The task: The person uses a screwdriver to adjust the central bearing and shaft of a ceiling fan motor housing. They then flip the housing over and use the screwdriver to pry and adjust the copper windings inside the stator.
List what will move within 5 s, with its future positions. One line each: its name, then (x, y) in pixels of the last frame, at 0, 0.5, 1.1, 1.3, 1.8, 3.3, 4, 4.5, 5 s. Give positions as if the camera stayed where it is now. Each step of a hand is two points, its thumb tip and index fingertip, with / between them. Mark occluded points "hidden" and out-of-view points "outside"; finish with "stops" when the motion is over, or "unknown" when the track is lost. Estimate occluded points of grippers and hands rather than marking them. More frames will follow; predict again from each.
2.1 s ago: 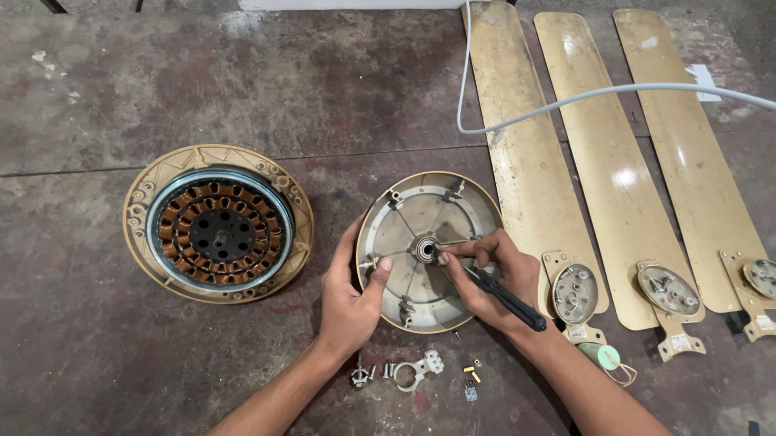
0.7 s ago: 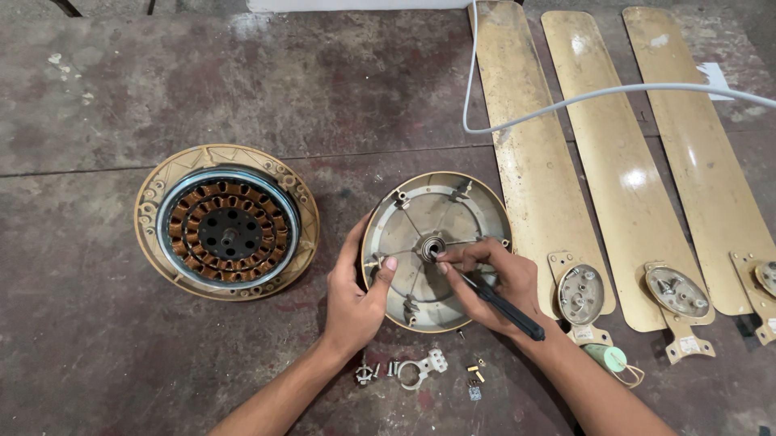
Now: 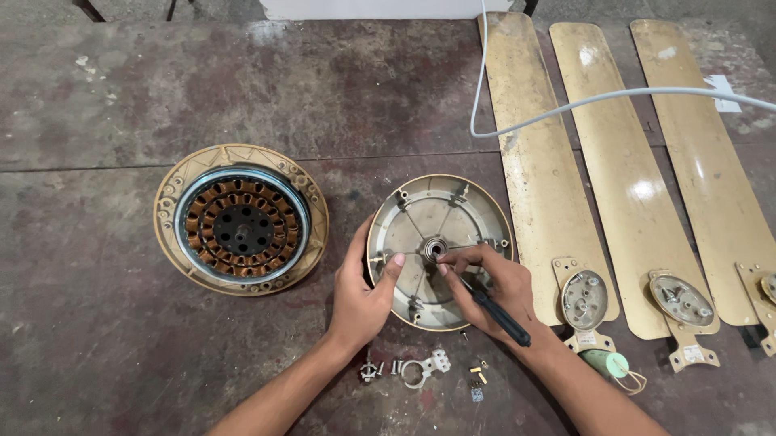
black-handled screwdriver: (481, 298) (482, 294) (480, 290) (481, 293) (482, 295) (472, 298) (470, 310) stops
left hand: (400, 257)/(381, 216) (407, 267)/(375, 243) outside outside outside (387, 278)/(368, 223) stops
right hand: (446, 268)/(459, 266) (447, 266)/(460, 264) (446, 264)/(460, 262) (446, 264)/(459, 263) (445, 265)/(460, 262) (435, 280)/(448, 269) (434, 293)/(444, 283) (433, 295)/(444, 283) (435, 287)/(444, 277)

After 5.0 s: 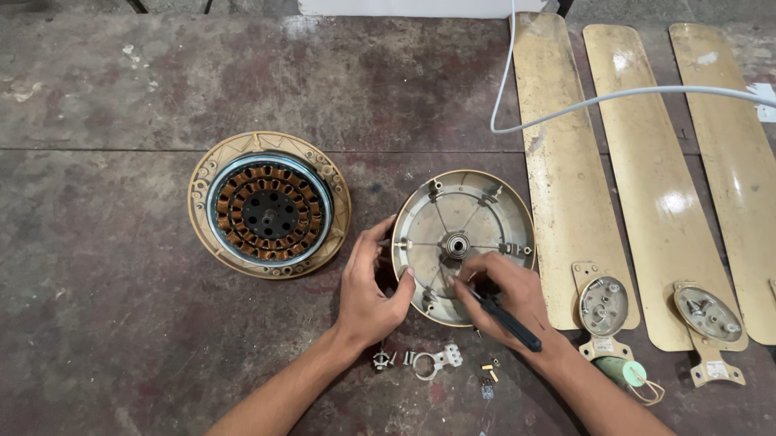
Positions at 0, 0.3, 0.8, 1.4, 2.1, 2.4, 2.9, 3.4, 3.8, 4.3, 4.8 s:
right hand: (456, 283)/(465, 273) (453, 288)/(462, 276) (454, 286)/(463, 275) (456, 283)/(466, 273) (451, 292)/(462, 279) (455, 286)/(467, 276) (449, 289)/(464, 281) (451, 288)/(467, 282) (445, 294)/(461, 287) (450, 295)/(464, 294) (455, 295)/(472, 298)

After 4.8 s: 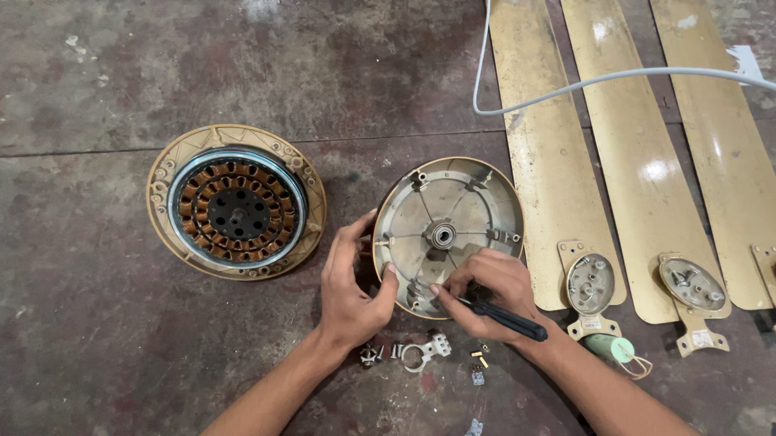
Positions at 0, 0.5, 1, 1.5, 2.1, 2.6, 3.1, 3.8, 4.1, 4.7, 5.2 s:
black-handled screwdriver: (479, 309) (489, 313) (482, 318) (482, 317) (478, 318) (478, 323) (481, 296) (470, 318) (465, 313) (464, 318) (459, 318)
left hand: (388, 266)/(373, 213) (387, 264)/(372, 213) (387, 265)/(372, 212) (389, 265)/(372, 212) (388, 266)/(373, 213) (387, 265)/(372, 214) (389, 262)/(374, 211) (376, 257)/(365, 208) stops
right hand: (439, 286)/(457, 288) (445, 285)/(464, 293) (434, 294)/(455, 298) (436, 285)/(457, 297) (438, 284)/(457, 299) (435, 286)/(453, 300) (446, 280)/(445, 271) (444, 315)/(426, 290) (440, 296)/(441, 276) (435, 305)/(436, 301) (435, 311)/(437, 304)

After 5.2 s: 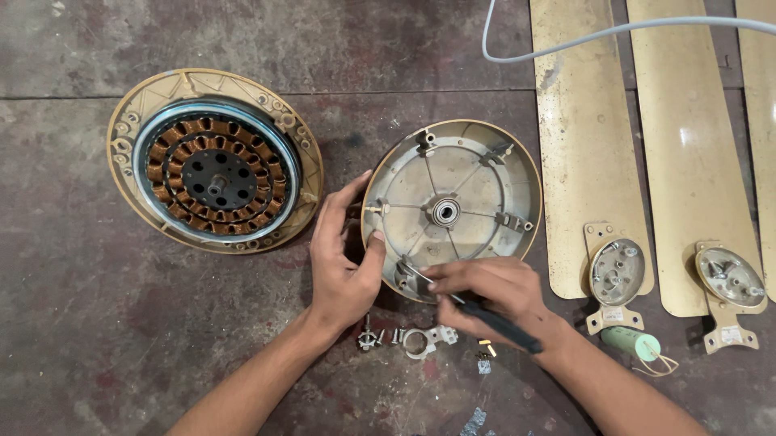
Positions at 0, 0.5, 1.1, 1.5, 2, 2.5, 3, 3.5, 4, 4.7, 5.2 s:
round maroon and tan fan housing cover: (452, 212) (452, 214) (454, 216) (455, 218) (454, 216) (450, 222) (451, 233) (452, 243) stops
black-handled screwdriver: (470, 308) (484, 301) (471, 303) (478, 308) (495, 286) (521, 258) (475, 222) (495, 226) (517, 184) (513, 212) (435, 289)
right hand: (443, 297)/(446, 290) (450, 292)/(451, 289) (446, 290)/(446, 289) (454, 291)/(455, 292) (475, 280)/(473, 273) (488, 240)/(481, 229) (451, 223)/(430, 202) (467, 222)/(451, 201) (480, 184)/(472, 168) (471, 207)/(459, 190) (407, 292)/(402, 268)

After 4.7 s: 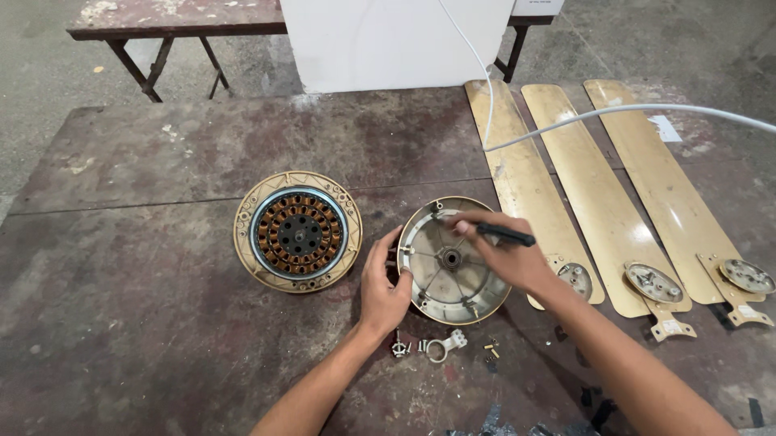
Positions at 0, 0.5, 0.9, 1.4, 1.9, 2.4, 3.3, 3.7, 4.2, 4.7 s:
round maroon and tan fan housing cover: (455, 260) (455, 260) (456, 259) (454, 259) (454, 258) (455, 258) (464, 246) (503, 238) (490, 243) (486, 239)
black-handled screwdriver: (485, 229) (445, 284) (461, 297) (519, 267) (495, 276) (473, 293) (506, 301) (518, 309) (507, 306) (500, 303)
left hand: (402, 270)/(399, 229) (403, 268)/(397, 228) (403, 269)/(398, 228) (403, 269)/(398, 229) (404, 269)/(399, 227) (404, 270)/(399, 226) (435, 284)/(447, 264) (388, 271)/(379, 263) (401, 272)/(394, 267) (403, 275)/(396, 273)
right hand: (459, 228)/(450, 222) (427, 287)/(422, 274) (442, 293)/(438, 284) (499, 261)/(505, 262) (478, 271)/(475, 262) (464, 279)/(457, 255) (492, 274)/(481, 270) (532, 258)/(544, 292) (509, 262)/(529, 286) (505, 255)/(520, 280)

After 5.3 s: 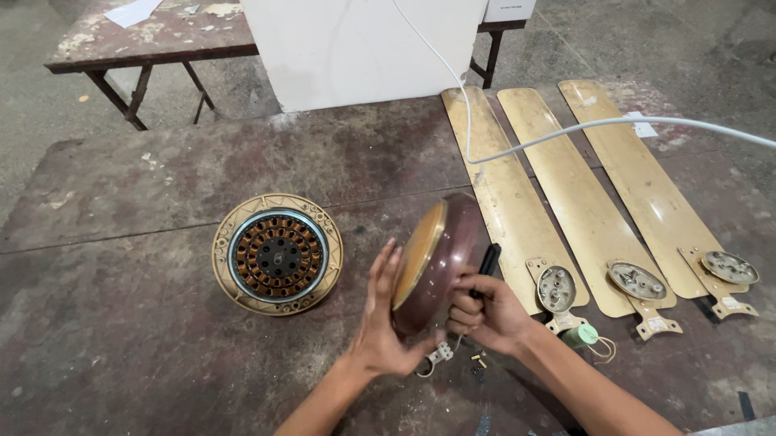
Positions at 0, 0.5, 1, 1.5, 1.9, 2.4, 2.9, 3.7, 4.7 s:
round maroon and tan fan housing cover: (436, 264) (390, 246) (405, 252) (430, 242) (420, 246) (422, 255) (423, 263) (407, 267) (405, 258)
black-handled screwdriver: (478, 293) (477, 255) (459, 251) (486, 244) (476, 243) (476, 243) (477, 245) (450, 251) (474, 267)
left hand: (439, 331)/(390, 267) (404, 291)/(401, 278) (433, 323)/(380, 255) (393, 289)/(359, 231) (376, 300)/(382, 257) (378, 295)/(384, 261) (379, 291)/(385, 262) (402, 337)/(384, 240) (431, 313)/(412, 252)
right hand: (459, 279)/(454, 282) (467, 227)/(432, 249) (446, 227)/(430, 259) (461, 231)/(431, 235) (452, 234)/(424, 236) (454, 231)/(422, 238) (450, 233)/(423, 243) (443, 234)/(445, 265) (449, 263)/(467, 255)

